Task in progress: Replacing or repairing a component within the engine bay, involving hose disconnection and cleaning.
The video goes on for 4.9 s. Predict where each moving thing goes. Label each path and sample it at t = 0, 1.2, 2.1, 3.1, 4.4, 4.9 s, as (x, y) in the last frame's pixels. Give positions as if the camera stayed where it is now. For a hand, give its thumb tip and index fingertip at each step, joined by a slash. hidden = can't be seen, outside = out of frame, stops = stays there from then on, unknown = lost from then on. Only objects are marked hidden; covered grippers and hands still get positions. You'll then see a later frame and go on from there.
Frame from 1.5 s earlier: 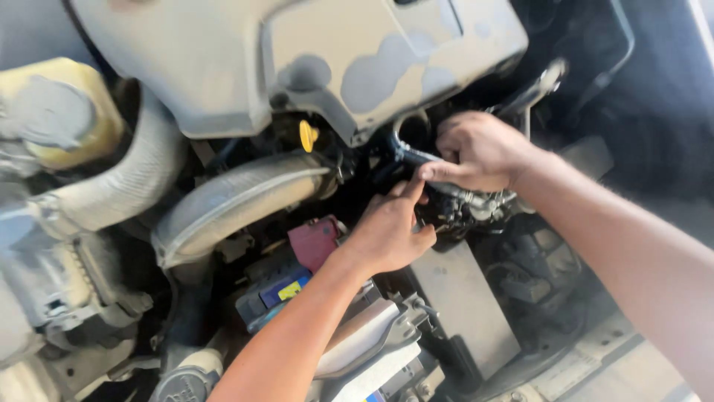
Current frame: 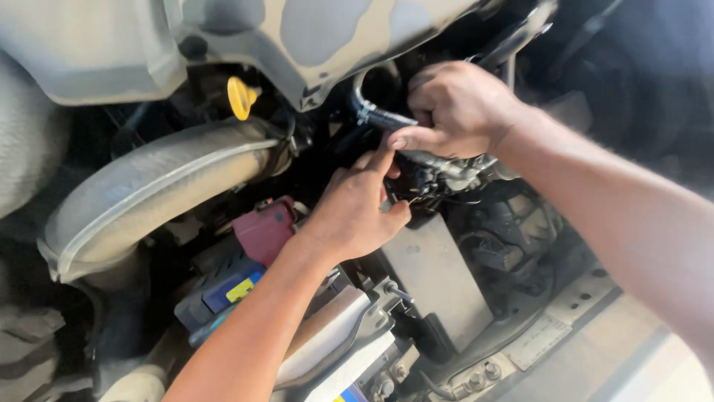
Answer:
short curved rubber hose with clamp: (365, 111) (365, 111) (365, 111) (365, 111) (365, 111) (314, 129)
left hand: (406, 204)/(396, 132) (398, 210)/(383, 154) (403, 217)/(381, 139) (396, 214)/(379, 139) (397, 199)/(364, 132) (346, 111)/(352, 113)
right hand: (396, 151)/(438, 123) (376, 155)/(423, 133) (381, 150)/(425, 130) (376, 148)/(422, 125) (379, 137)/(414, 130) (380, 134)/(407, 121)

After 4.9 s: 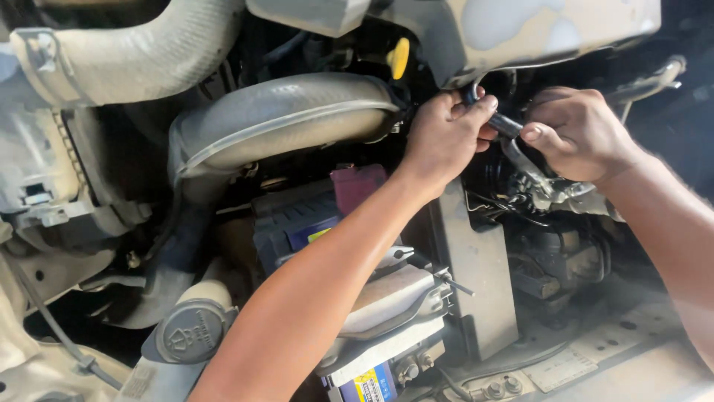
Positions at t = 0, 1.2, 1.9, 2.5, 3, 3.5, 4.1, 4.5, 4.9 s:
short curved rubber hose with clamp: (477, 103) (473, 90) (471, 80) (474, 77) (471, 73) (468, 71) (472, 66) stops
left hand: (492, 100)/(489, 104) (496, 81)/(483, 92) (499, 74)/(479, 84) (500, 72)/(479, 82) (499, 70)/(478, 80) (495, 69)/(474, 76) (500, 62)/(478, 70) stops
right hand: (515, 133)/(533, 131) (527, 121)/(555, 127) (531, 119)/(559, 126) (530, 115)/(562, 122) (533, 124)/(562, 123) (527, 118)/(559, 121) (527, 111)/(563, 114) (535, 119)/(568, 118) (535, 114)/(569, 115)

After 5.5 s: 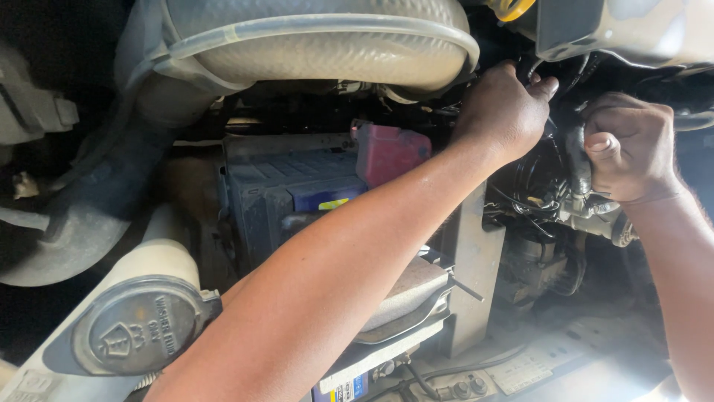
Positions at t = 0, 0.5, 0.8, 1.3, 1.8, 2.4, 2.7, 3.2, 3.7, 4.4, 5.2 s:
short curved rubber hose with clamp: (528, 73) (524, 76) (526, 74) (525, 71) (523, 71) (524, 72) (523, 71) (522, 68) (524, 68) (532, 67) (545, 79)
left hand: (555, 79)/(518, 82) (553, 83)/(521, 86) (554, 82)/(520, 84) (553, 79)/(516, 80) (550, 79)/(517, 82) (551, 76)/(517, 82) (553, 76)/(520, 83) (552, 73)/(518, 81) (552, 73)/(516, 76) (560, 75)/(529, 82) (572, 89)/(535, 93)
right hand: (587, 136)/(594, 145) (591, 149)/(594, 154) (592, 146)/(596, 153) (588, 138)/(595, 151) (585, 137)/(595, 149) (591, 143)/(596, 148) (592, 142)/(596, 146) (592, 141)/(596, 146) (600, 144)/(595, 144) (601, 144)/(602, 149) (586, 141)/(595, 152)

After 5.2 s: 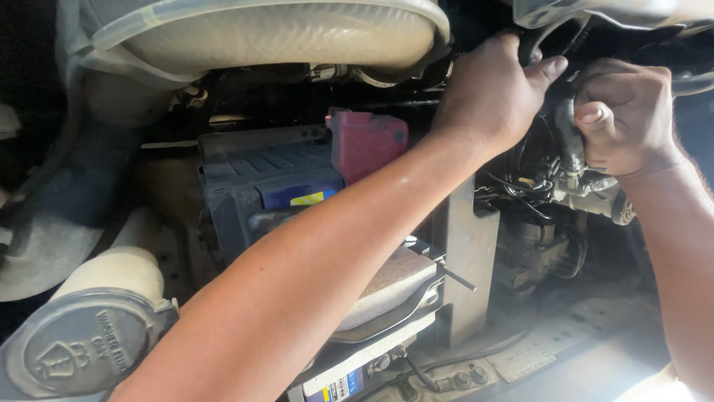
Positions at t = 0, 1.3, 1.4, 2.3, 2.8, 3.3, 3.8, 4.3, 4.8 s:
short curved rubber hose with clamp: (531, 47) (538, 62) (549, 48) (521, 75) (521, 78) (529, 68) (502, 86) (485, 99) (491, 91)
left hand: (559, 55)/(522, 64) (586, 45)/(514, 118) (589, 48)/(515, 117) (592, 72)/(506, 126) (596, 71)/(509, 123) (609, 66)/(511, 121) (571, 81)/(490, 129) (561, 86)/(480, 133) (566, 91)/(474, 138)
right hand: (577, 111)/(591, 122) (591, 107)/(584, 116) (581, 107)/(581, 117) (581, 126)/(591, 124) (576, 124)/(586, 124) (582, 122)/(594, 124) (546, 150)/(570, 142) (528, 157)/(561, 141) (507, 151)/(526, 146)

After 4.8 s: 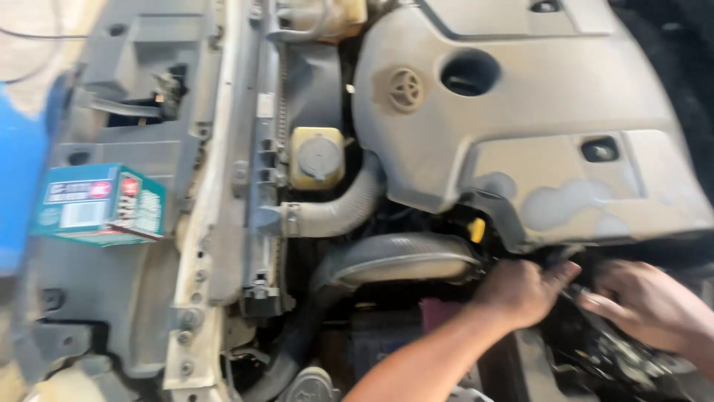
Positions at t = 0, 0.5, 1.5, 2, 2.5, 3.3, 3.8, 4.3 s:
pink and orange rag: hidden outside outside outside outside (373, 389) outside outside
short curved rubber hose with clamp: (558, 259) (541, 256) hidden hidden hidden (548, 321) stops
left hand: (574, 268)/(533, 296) (553, 267)/(515, 292) (523, 189)/(524, 234) (260, 13)/(256, 25) outside outside outside outside
right hand: (575, 305)/(605, 301) (554, 290)/(578, 289) unknown

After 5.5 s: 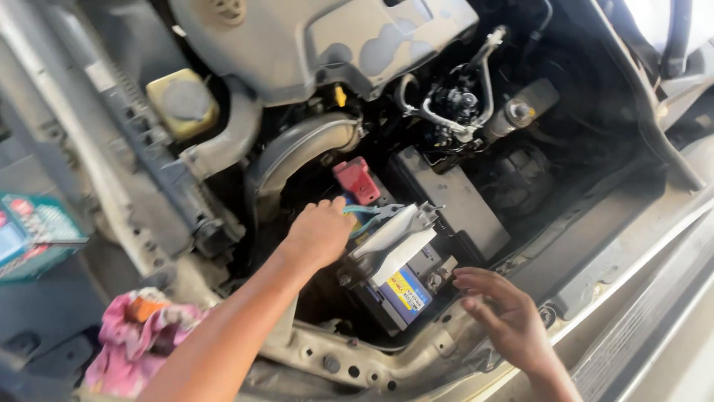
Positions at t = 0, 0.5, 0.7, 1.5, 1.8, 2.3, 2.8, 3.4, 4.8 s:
teal-handled pliers: (368, 217) (358, 191) (362, 169) (377, 140) (376, 140) (375, 140) (367, 141) (373, 149) (365, 141)
left hand: (341, 240)/(344, 230) (348, 224)/(347, 207) (374, 196)/(378, 192) (408, 144)/(404, 150) (408, 145)/(405, 149) (413, 142)/(409, 146) (402, 155)/(401, 156) (404, 155)/(403, 154) (410, 144)/(406, 148)
right hand: (458, 303)/(454, 281) (415, 203)/(405, 197) (398, 152)/(375, 152) (396, 114)/(385, 117) (397, 116)/(382, 119) (397, 113)/(380, 120) (395, 116)/(377, 113) (403, 98)/(387, 107) (398, 131)/(384, 124)

